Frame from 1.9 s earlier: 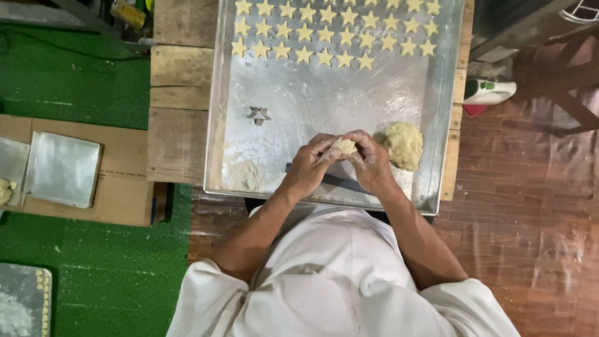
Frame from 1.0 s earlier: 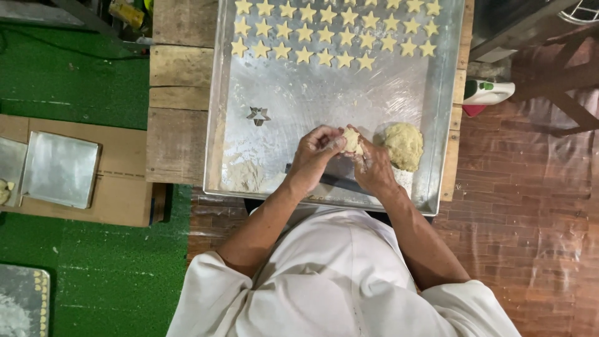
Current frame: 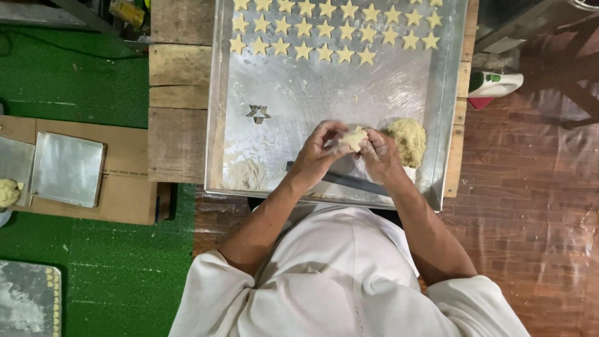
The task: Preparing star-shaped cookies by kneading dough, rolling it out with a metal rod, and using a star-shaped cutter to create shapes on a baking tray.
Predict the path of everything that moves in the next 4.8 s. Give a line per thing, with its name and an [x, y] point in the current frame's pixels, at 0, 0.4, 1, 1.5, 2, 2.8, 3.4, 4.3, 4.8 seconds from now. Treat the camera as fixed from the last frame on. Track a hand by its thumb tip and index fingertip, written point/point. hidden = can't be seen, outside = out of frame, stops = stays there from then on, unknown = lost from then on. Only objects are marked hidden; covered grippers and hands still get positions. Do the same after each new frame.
small piece of dough: [353, 139] [344, 132] [346, 147] [345, 141] [361, 139] [353, 136] [350, 139] [349, 133] [335, 139]
left hand: [353, 151]/[347, 130] [351, 138]/[345, 125] [349, 151]/[352, 134] [344, 130]/[349, 128] [348, 140]/[361, 133] [340, 133]/[348, 121] [335, 134]/[337, 123] [356, 151]/[344, 121] [337, 149]/[334, 130]
right hand: [356, 140]/[354, 148] [362, 130]/[352, 130] [356, 139]/[352, 150] [348, 145]/[353, 142] [358, 146]/[367, 127] [354, 145]/[361, 133] [348, 143]/[356, 134] [353, 135]/[358, 126] [340, 136]/[342, 132]

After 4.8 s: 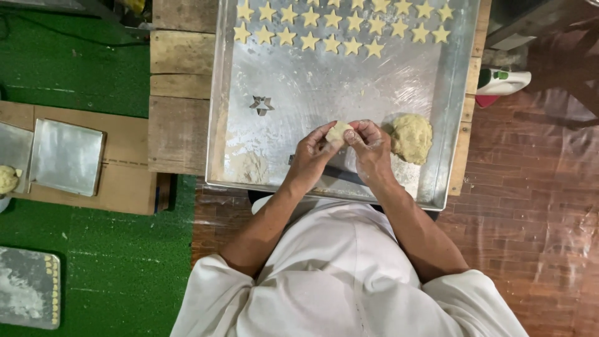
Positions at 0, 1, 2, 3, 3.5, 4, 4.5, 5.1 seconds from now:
small piece of dough: [339, 132] [321, 136] [316, 137] stops
dark metal rolling rod: [344, 174] [349, 164] [326, 129] [329, 135] [327, 146] [322, 124] [326, 144] [326, 129]
left hand: [341, 142]/[338, 123] [312, 134]/[312, 123] [289, 109]/[288, 85] [300, 128]/[297, 107] [301, 141]/[300, 113] [303, 96]/[302, 67] [309, 138]/[302, 112] [307, 106]/[298, 74]
right hand: [345, 130]/[346, 126] [354, 173]/[356, 164] [333, 111]/[330, 80] [331, 121]/[334, 93] [332, 132]/[336, 105] [334, 89]/[341, 61] [332, 128]/[339, 101] [331, 100]/[341, 68]

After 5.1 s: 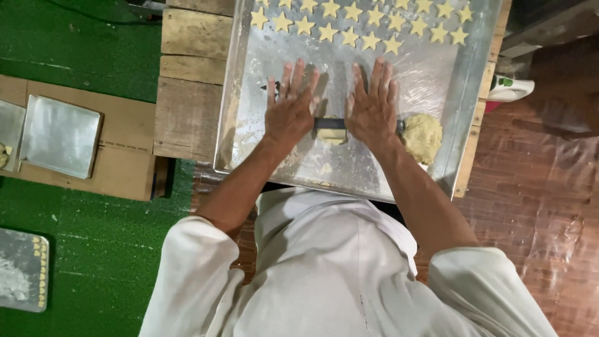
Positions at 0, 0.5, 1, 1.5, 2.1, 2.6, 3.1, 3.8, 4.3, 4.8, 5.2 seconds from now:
dark metal rolling rod: [341, 124] [341, 136] [338, 150] [359, 161] [400, 129] [360, 115] [340, 127] [335, 115] [335, 127] [334, 135] [335, 107]
left hand: [323, 99]/[316, 66] [320, 131]/[319, 101] [329, 120]/[325, 100] [326, 121]/[324, 117] [327, 131]/[333, 128] [304, 114]/[306, 107] [310, 118]/[300, 99] [305, 99]/[306, 70] [310, 121]/[306, 95] [312, 138]/[308, 108] [310, 84]/[309, 54]
right hand: [346, 95]/[359, 63] [337, 127]/[350, 95] [351, 162]/[345, 144] [377, 169]/[375, 156] [394, 158]/[402, 148] [374, 139]/[380, 125] [345, 132]/[345, 118] [344, 96]/[350, 70] [345, 119]/[350, 95] [346, 137]/[348, 114] [349, 79]/[354, 50]

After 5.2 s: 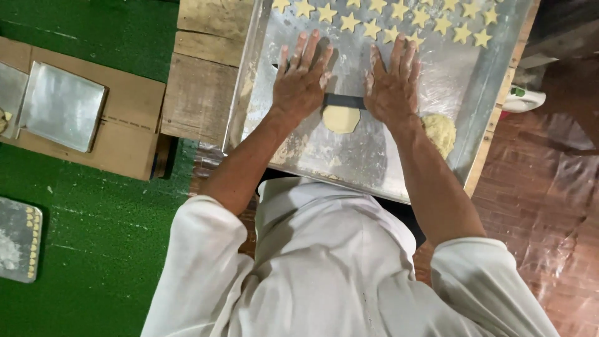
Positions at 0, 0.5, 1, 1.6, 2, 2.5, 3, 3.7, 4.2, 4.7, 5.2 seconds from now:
dark metal rolling rod: [350, 102] [348, 122] [345, 135] [374, 103] [382, 87] [372, 93] [390, 90] [353, 118] [359, 111] [346, 124] [339, 130]
left hand: [328, 76]/[331, 45] [326, 114]/[322, 88] [324, 144]/[324, 113] [336, 109]/[338, 90] [342, 102]/[345, 102] [345, 130]/[347, 103] [327, 113]/[331, 109] [322, 98]/[330, 67] [345, 79]/[344, 54] [310, 120]/[322, 91] [301, 150]/[313, 123]
right hand: [368, 74]/[376, 45] [364, 110]/[370, 86] [360, 142]/[368, 113] [387, 134]/[398, 130] [385, 125]/[398, 123] [353, 117]/[354, 117] [361, 122]/[373, 105] [361, 128]/[358, 111] [366, 101]/[377, 74] [339, 137]/[356, 102] [341, 152]/[353, 115]

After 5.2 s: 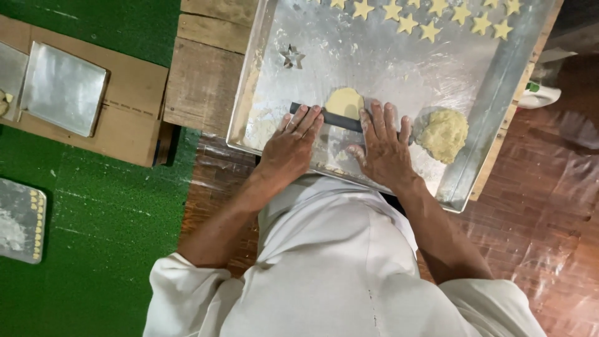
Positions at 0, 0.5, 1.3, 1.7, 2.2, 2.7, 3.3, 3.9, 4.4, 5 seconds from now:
dark metal rolling rod: [349, 124] [360, 94] [377, 108] [389, 125] [394, 122] [398, 116] [410, 114] stops
metal star-shaped cookie cutter: [292, 57] [292, 57] [292, 57] [292, 57] [289, 60] [337, 89] [352, 98] stops
left hand: [309, 143]/[322, 115] [334, 92]/[335, 57] [306, 117]/[318, 97] [342, 98]/[345, 82] [291, 70]/[299, 58] [337, 100]/[338, 98] [344, 107]/[346, 103] [342, 97]/[339, 95] [340, 92]/[333, 94] [341, 95]/[333, 92]
right hand: [350, 146]/[364, 107] [371, 68]/[384, 37] [386, 138]/[398, 132] [395, 154]/[406, 142] [394, 137]/[404, 122] [377, 122]/[383, 110] [353, 114]/[361, 107] [354, 103]/[361, 94] [361, 101]/[363, 102] [360, 100]/[362, 103]

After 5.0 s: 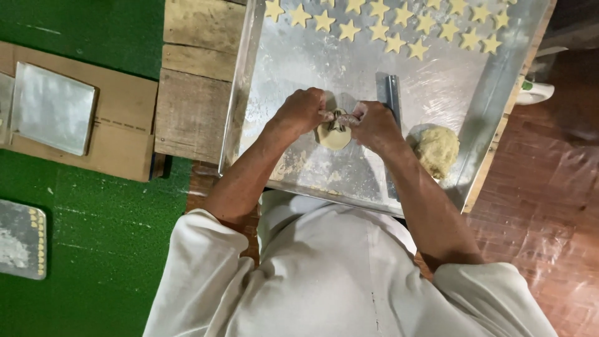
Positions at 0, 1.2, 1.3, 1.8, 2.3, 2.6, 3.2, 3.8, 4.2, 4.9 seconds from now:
metal star-shaped cookie cutter: [337, 120] [338, 122] [337, 121] [337, 121] [337, 122] [336, 123] [337, 124] [337, 122] [347, 108] [339, 143]
left hand: [330, 116]/[321, 112] [323, 123]/[323, 117] [327, 124]/[323, 118] [331, 120]/[330, 110] [330, 110]/[332, 111] [324, 114]/[337, 110] [321, 123]/[329, 119] [322, 127]/[326, 118] [322, 127]/[326, 119] [315, 147]/[317, 141]
right hand: [349, 121]/[351, 123] [348, 132]/[351, 134] [350, 125]/[352, 133] [343, 119]/[353, 129] [347, 118]/[353, 128] [345, 117]/[352, 127] [344, 118]/[353, 125] [342, 133]/[349, 120] [354, 119]/[356, 105] [347, 151]/[348, 139]

